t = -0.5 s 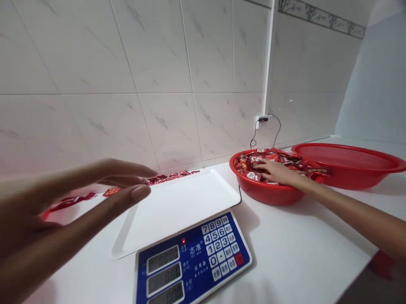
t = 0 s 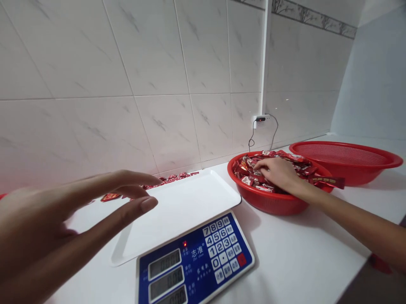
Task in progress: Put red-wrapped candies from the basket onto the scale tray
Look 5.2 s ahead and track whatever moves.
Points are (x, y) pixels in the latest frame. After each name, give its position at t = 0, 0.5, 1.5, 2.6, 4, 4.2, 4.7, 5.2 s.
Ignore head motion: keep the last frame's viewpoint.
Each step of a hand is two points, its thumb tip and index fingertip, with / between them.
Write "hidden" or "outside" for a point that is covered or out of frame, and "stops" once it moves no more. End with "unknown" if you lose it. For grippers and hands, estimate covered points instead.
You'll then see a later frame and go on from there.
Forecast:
red candy with white label: hidden (211, 175) (194, 195) stops
long red candy with gold lettering: hidden hidden (214, 153) (184, 206) stops
red and black candy packet: hidden hidden hidden hidden (206, 174) (185, 170) (169, 168) (166, 172)
right hand: (261, 168)/(253, 169) (217, 181)/(212, 174) (211, 144)/(211, 146) unknown

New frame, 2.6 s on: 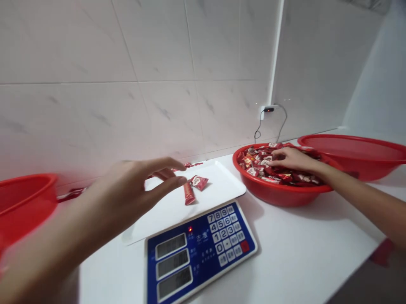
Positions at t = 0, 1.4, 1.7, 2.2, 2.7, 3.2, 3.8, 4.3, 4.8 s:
red and black candy packet: hidden (213, 162) (192, 156) (176, 153) (172, 158) (177, 174) (178, 168) (179, 166) (157, 167)
bunch of dark red candy packets: hidden hidden hidden hidden (267, 146) (207, 157) (206, 179) (206, 190) (210, 173)
orange-red candy packet: hidden hidden hidden hidden (275, 138) (215, 148) (209, 159) (202, 174) (180, 197)
left hand: (186, 178)/(185, 176) (199, 170)/(198, 167) (204, 166)/(198, 163) (188, 163)/(179, 162) (185, 162)/(176, 158) (185, 177)/(172, 188) (197, 168)/(192, 174) (190, 166)/(191, 169) (177, 168)/(176, 173)

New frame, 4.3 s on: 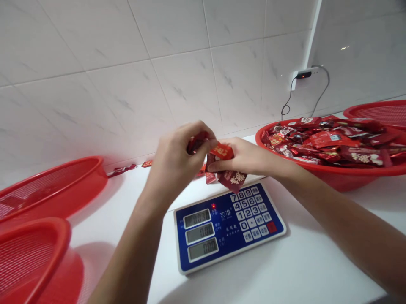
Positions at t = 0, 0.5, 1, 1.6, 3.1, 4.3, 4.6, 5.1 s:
red and black candy packet: (197, 142) (175, 144) (193, 144) (201, 148) hidden hidden hidden hidden
bunch of dark red candy packets: (227, 169) (231, 150) (228, 154) (228, 151) (236, 174) hidden hidden hidden
orange-red candy packet: (221, 152) (200, 177) stops
maroon candy packet with white lettering: hidden (224, 138) (216, 136) (218, 139) hidden (223, 170) stops
handful of red candy packets: hidden hidden hidden hidden hidden hidden (281, 135) (303, 115)
left hand: (209, 141)/(210, 145) (195, 146)/(194, 151) (223, 143)/(215, 147) (223, 149)/(210, 162) (227, 125)/(225, 125) (204, 106)/(214, 135) (207, 118)/(217, 139) (210, 128)/(215, 144)
right hand: (207, 169)/(209, 164) (216, 149)/(218, 145) (213, 133)/(201, 129) (215, 142)/(215, 144) (211, 147)/(209, 147) (287, 145)/(285, 143) (293, 145)/(292, 138) (293, 113)/(295, 114)

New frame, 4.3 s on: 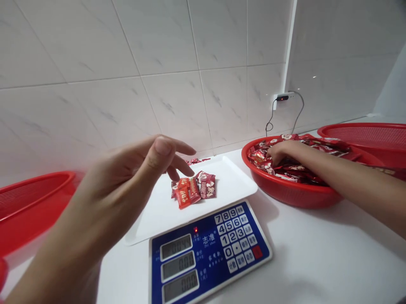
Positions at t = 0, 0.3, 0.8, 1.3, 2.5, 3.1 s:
handful of red candy packets: hidden (265, 153) (283, 135) (281, 132) (225, 154) (223, 157)
red and gold striped packet: hidden hidden (269, 141) (260, 139) (168, 187) (166, 193)
left hand: (176, 139)/(192, 160) (182, 148)/(196, 164) (186, 155)/(195, 168) (202, 154)/(202, 153) (160, 197)/(165, 192) (161, 194)/(165, 182)
right hand: (271, 162)/(269, 160) (276, 163)/(274, 157) (274, 132)/(276, 134) (270, 133)/(274, 132) (210, 152)/(213, 149) (209, 156)/(208, 151)

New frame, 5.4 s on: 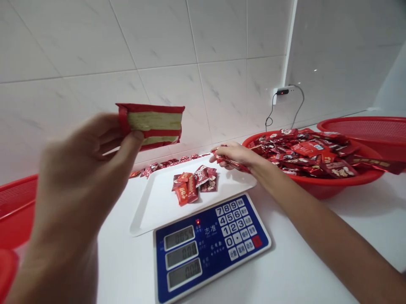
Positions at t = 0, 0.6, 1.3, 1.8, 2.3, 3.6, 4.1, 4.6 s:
handful of red candy packets: (231, 161) (234, 166) (238, 153) (241, 167) (252, 169) hidden hidden hidden
red and gold striped packet: (151, 125) (158, 127) (168, 130) (157, 126) (208, 140) hidden hidden hidden
left hand: (140, 137)/(139, 118) (149, 140)/(153, 119) (157, 142)/(165, 126) (152, 137)/(154, 116) (203, 152)/(209, 139) (180, 141)/(175, 142) unknown
right hand: (213, 154)/(211, 156) (208, 169)/(209, 164) (205, 147)/(200, 137) (201, 158)/(206, 156) (207, 134)/(206, 137) (266, 149)/(265, 151) (276, 121)/(273, 119) (249, 152)/(250, 152)

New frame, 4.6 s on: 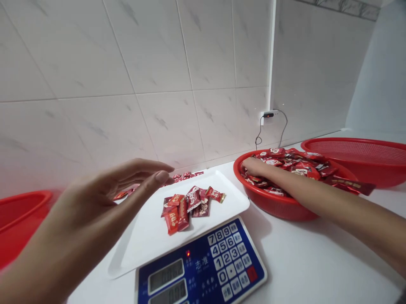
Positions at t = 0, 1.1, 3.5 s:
left hand: (165, 181)/(165, 174) (165, 186)/(166, 183) (203, 208)/(195, 168)
right hand: (242, 172)/(243, 172) (197, 181)/(199, 182) (260, 171)/(262, 170)

